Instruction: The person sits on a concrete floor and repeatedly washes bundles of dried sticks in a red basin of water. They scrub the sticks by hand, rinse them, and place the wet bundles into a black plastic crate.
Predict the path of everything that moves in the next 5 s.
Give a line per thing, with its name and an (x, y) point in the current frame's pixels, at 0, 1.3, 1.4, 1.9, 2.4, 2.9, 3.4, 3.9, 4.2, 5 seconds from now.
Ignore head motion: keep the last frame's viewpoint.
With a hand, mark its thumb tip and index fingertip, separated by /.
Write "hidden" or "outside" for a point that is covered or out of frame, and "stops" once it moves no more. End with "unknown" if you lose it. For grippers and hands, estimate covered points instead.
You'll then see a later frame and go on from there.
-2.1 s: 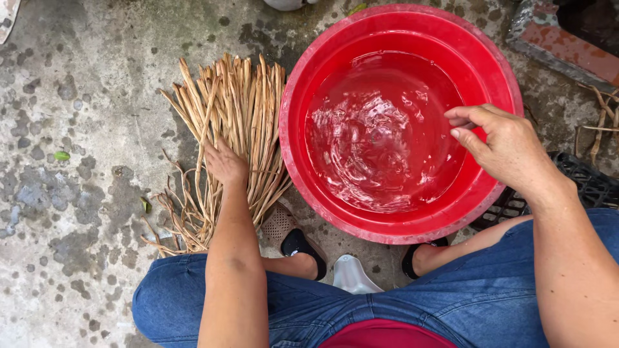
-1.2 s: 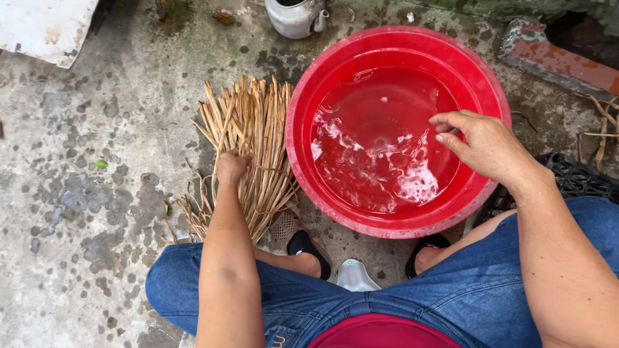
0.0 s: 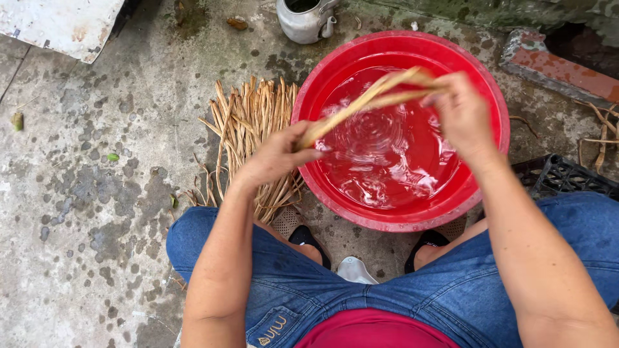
small bundle of dried sticks: (324, 126) (396, 82) (398, 75) (432, 84) (410, 93) (434, 90) (430, 105) (388, 147) (392, 106) (410, 158)
left hand: (320, 156)/(325, 132) (356, 152)/(353, 140) (362, 155)/(360, 144) (377, 157)/(369, 147) (394, 158)/(395, 157) (417, 152)/(417, 154) (407, 170)/(406, 184) (287, 148)/(298, 153) (340, 149)/(343, 148) (348, 176)/(347, 190)
right hand: (435, 91)/(431, 90) (428, 136)/(433, 140) (407, 158)/(405, 155) (402, 153)/(398, 153) (392, 166)/(390, 166) (404, 151)/(399, 155) (414, 138)/(406, 141) (490, 127)/(470, 131) (414, 117)/(393, 131) (439, 139)/(436, 137)

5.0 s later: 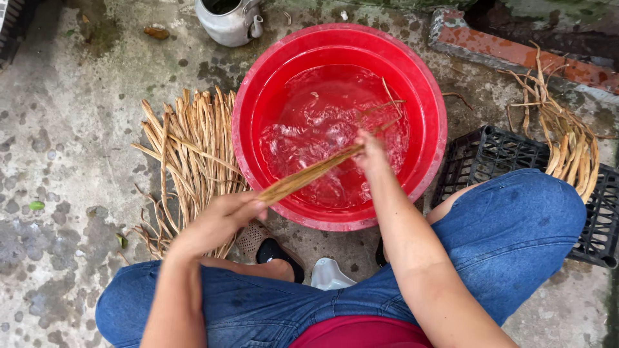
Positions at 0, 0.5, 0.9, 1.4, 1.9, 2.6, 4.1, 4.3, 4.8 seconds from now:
small bundle of dried sticks: (334, 161) (283, 119) (319, 163) (287, 168) (305, 129) (289, 156) (259, 159) (260, 168) (306, 147)
left hand: (263, 205)/(267, 217) (230, 176)/(239, 177) (287, 208)/(288, 214) (158, 202)/(174, 207) (273, 181)/(279, 179) (169, 187)/(184, 192) (215, 185)/(222, 194) (226, 174)/(232, 181) (298, 160)/(283, 148)
right hand: (363, 131)/(360, 129) (336, 128)/(314, 139) (316, 147)/(311, 148) (396, 131)/(388, 130) (278, 152)/(269, 159) (392, 133)/(388, 133) (287, 178)/(286, 120) (264, 178)/(263, 173) (297, 146)/(287, 159)

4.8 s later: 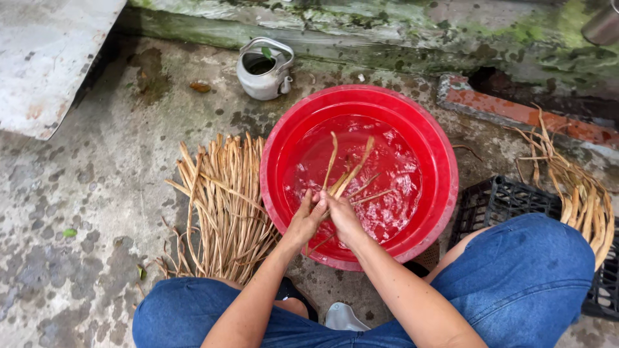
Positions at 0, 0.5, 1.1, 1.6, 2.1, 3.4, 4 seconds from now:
small bundle of dried sticks: (332, 191) (354, 207) (335, 216) (319, 207) (350, 228) (381, 156) (365, 159)
left hand: (325, 201)/(311, 191) (342, 230)/(344, 242) (333, 224)/(337, 228) (311, 223)/(318, 226) (333, 249)/(332, 257) (327, 216)/(326, 206) (346, 202)/(340, 186)
right hand: (324, 190)/(315, 201) (362, 178)/(357, 185) (323, 198)/(318, 197) (394, 172)/(373, 177) (372, 189)/(366, 189) (360, 201)/(361, 197) (344, 179)/(334, 179)

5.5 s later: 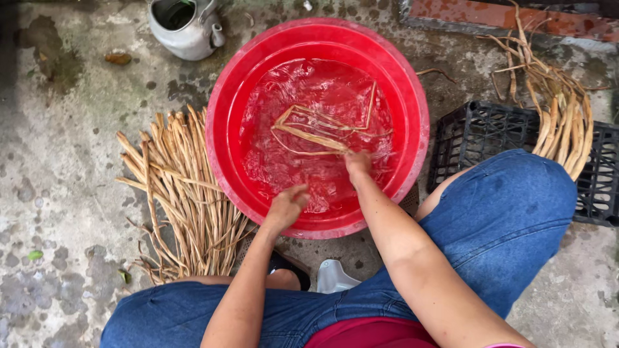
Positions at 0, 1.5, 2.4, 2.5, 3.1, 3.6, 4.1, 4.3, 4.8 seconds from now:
small bundle of dried sticks: (300, 133) outside hidden hidden hidden hidden hidden hidden hidden
small bundle of dried sticks: hidden hidden hidden hidden hidden (160, 191) (163, 196) (142, 184) (193, 155)
left hand: (308, 197)/(306, 185) (271, 156)/(276, 151) (153, 145)/(153, 142) (119, 161)/(116, 157) (157, 201)/(142, 215) (176, 171)/(160, 197) (173, 188)/(159, 193) (148, 178)/(140, 175) (195, 174)/(195, 154)
right hand: (341, 148)/(344, 150) outside unknown

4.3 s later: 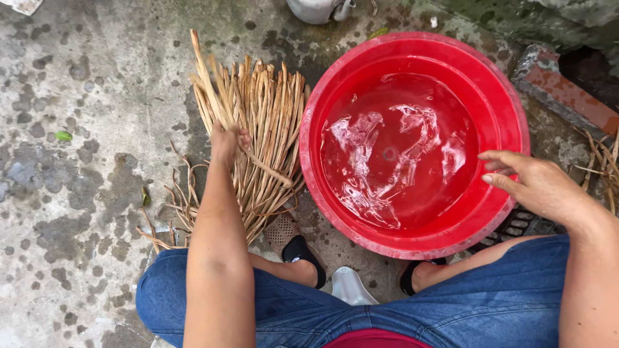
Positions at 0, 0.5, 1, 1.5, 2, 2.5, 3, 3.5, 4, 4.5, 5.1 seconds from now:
small bundle of dried sticks: (226, 126) (352, 140) (400, 119) (441, 97) (414, 109) (429, 118) (426, 127) (430, 203) (426, 166) (385, 196) (405, 192)
left hand: (236, 123)/(226, 116) (347, 159)/(350, 138) (340, 156)/(344, 143) (275, 129)/(253, 88) (358, 194)/(356, 174) (386, 176)/(374, 175) (406, 208)/(402, 214) (351, 242)/(357, 239) (374, 218)/(367, 223) (275, 216)/(283, 216) (386, 251)/(378, 256)
right hand: (486, 177)/(483, 156) (461, 204)/(493, 149) (477, 151)/(471, 149) (437, 170)/(435, 169) (431, 174)/(433, 172) (398, 168)/(385, 166) (416, 165)/(404, 164) (485, 173)/(470, 167) (379, 177)/(374, 179) (493, 176)/(480, 167) (402, 166)/(395, 167)

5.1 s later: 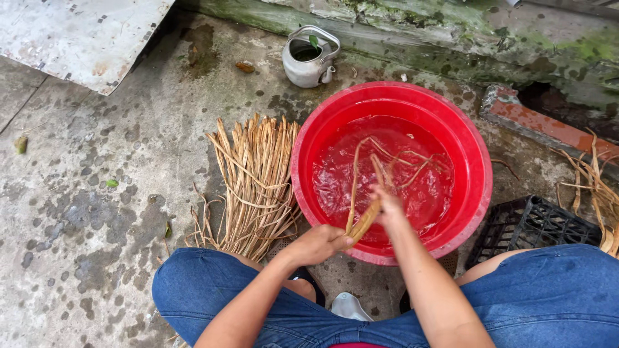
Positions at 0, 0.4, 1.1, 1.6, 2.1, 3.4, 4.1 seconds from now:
small bundle of dried sticks: (372, 198) (345, 179) (374, 202) (338, 140) (384, 210) (353, 219) (345, 158)
left hand: (348, 238)/(346, 248) (266, 199)/(275, 210) (320, 232)/(322, 240) (273, 199)/(280, 196) (334, 250)/(339, 253) (272, 241)/(280, 237) (303, 208)/(305, 220)
right hand: (375, 182)/(371, 184) (448, 165)/(431, 167) (377, 182)/(377, 182) (430, 172)/(412, 178) (385, 186)/(379, 185) (426, 193)/(420, 188) (320, 219)/(320, 176)

